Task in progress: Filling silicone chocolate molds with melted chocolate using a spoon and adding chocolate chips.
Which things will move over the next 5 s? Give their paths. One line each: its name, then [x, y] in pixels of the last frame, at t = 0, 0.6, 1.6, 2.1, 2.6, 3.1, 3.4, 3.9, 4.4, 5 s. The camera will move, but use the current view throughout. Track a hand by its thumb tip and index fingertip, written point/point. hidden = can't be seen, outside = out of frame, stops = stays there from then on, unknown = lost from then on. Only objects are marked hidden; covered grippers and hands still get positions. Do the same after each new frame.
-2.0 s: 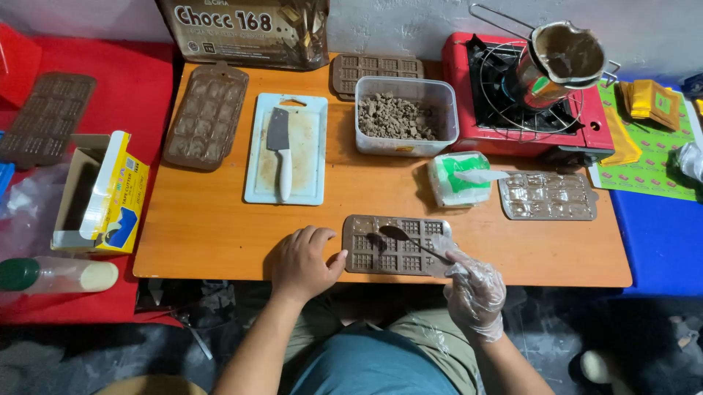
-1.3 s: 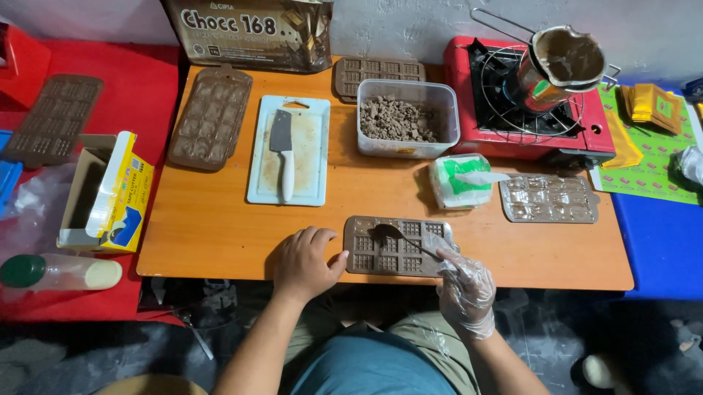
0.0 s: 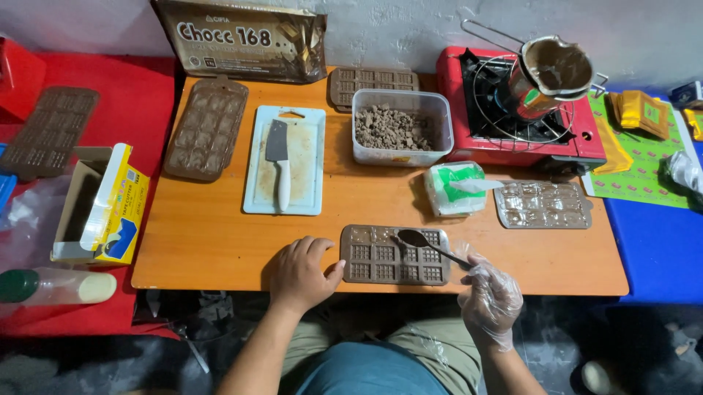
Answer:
metal spoon: [436, 249] [588, 132] [580, 73] [579, 80] [582, 71] [605, 63] [537, 159] [444, 242] [441, 242] [437, 243]
right hand: [479, 270]/[470, 259] [647, 168]/[646, 151] [626, 74]/[620, 75] [620, 78]/[622, 77] [633, 95]/[628, 86] [665, 88]/[662, 75] [602, 178]/[589, 164] [487, 267]/[480, 258] [484, 266]/[477, 253] [479, 266]/[473, 251]

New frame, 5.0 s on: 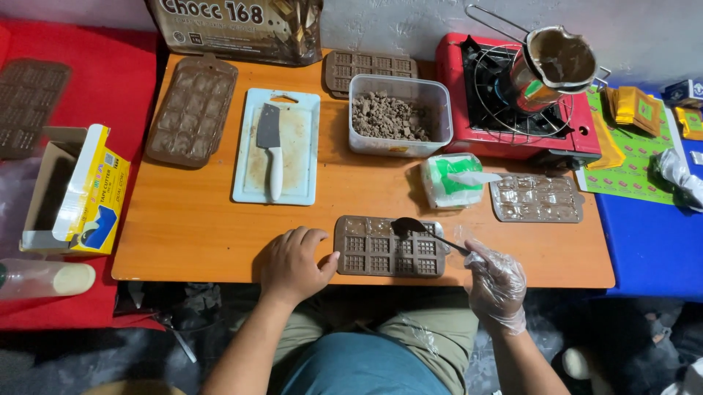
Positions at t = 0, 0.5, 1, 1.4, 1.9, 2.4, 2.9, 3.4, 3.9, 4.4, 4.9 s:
metal spoon: [433, 236] [439, 238] [444, 241] [437, 242] [431, 243] [434, 246] [445, 246] [446, 243] [434, 236] [447, 235] [445, 234]
right hand: [475, 260]/[469, 245] [481, 262]/[474, 250] [485, 262]/[476, 253] [476, 261]/[467, 251] [471, 266]/[463, 256] [474, 271]/[468, 260] [486, 270]/[476, 258] [489, 266]/[479, 257] [473, 260]/[465, 248] [490, 255]/[480, 247] [488, 254]/[478, 245]

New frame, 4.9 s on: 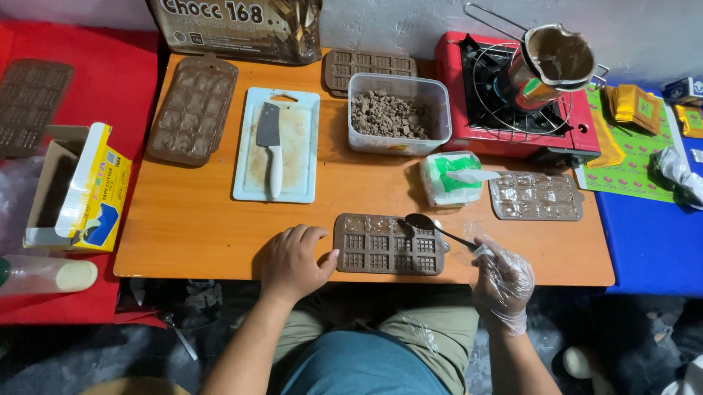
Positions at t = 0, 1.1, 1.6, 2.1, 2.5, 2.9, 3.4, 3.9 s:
right hand: [487, 251]/[477, 242] [483, 265]/[476, 251] [482, 263]/[473, 255] [475, 262]/[468, 252] [473, 259]/[465, 248] [480, 261]/[472, 253] [485, 258]/[475, 253] [491, 251]/[478, 244]

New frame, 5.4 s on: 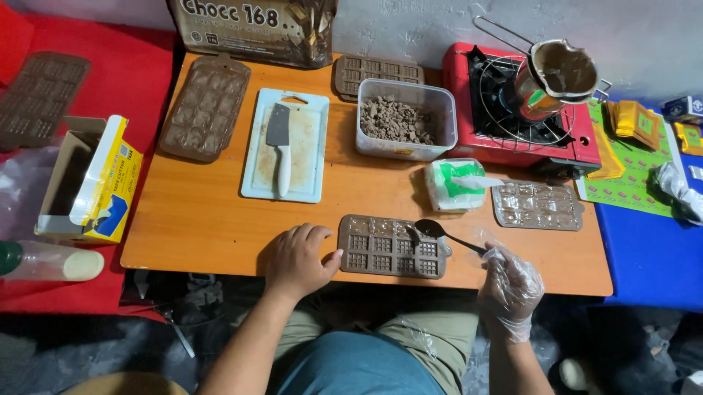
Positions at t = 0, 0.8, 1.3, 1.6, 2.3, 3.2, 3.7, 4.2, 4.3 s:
metal spoon: [454, 238] [450, 247] [453, 245] [455, 243] [604, 137] [589, 73] [585, 81] [601, 68] [611, 66]
right hand: [501, 253]/[487, 250] [488, 269]/[472, 259] [477, 263]/[467, 252] [482, 257]/[470, 245] [658, 160]/[658, 148] [625, 65]/[616, 62] [618, 84]/[618, 80] [642, 95]/[642, 80] [658, 92]/[657, 80]

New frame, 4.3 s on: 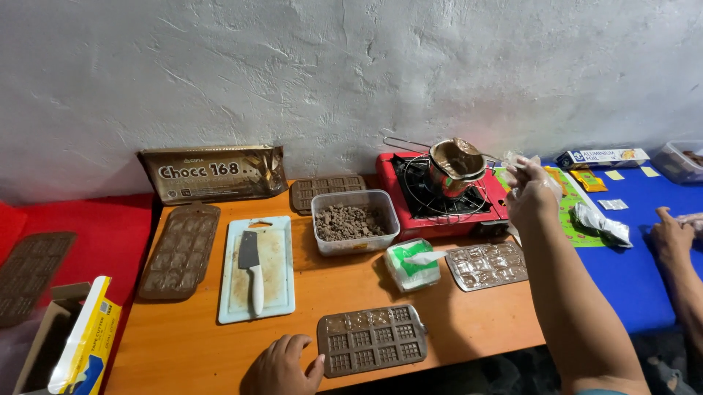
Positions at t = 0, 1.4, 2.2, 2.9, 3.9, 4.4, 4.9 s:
metal spoon: [487, 156] [422, 318] [426, 320] [429, 319] [428, 324] [446, 312] [504, 189]
right hand: [524, 166]/[520, 159] [451, 340]/[441, 325] [454, 339]/[443, 329] [452, 338]/[438, 327] [461, 344]/[446, 335] [485, 314]/[476, 312] [545, 198]/[546, 199]

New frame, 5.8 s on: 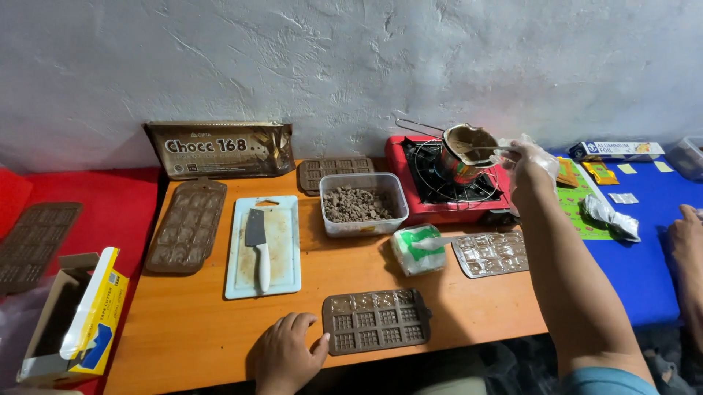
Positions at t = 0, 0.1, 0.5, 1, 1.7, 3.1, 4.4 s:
metal spoon: [485, 148] [487, 148] [487, 150] [496, 174] [432, 304] [431, 306] [429, 300]
right hand: [513, 143]/[510, 143] [521, 147]/[517, 148] [517, 151]/[516, 150] [541, 182]/[533, 177] [464, 320]/[458, 308] [463, 319]/[450, 313] [454, 311]/[446, 308]

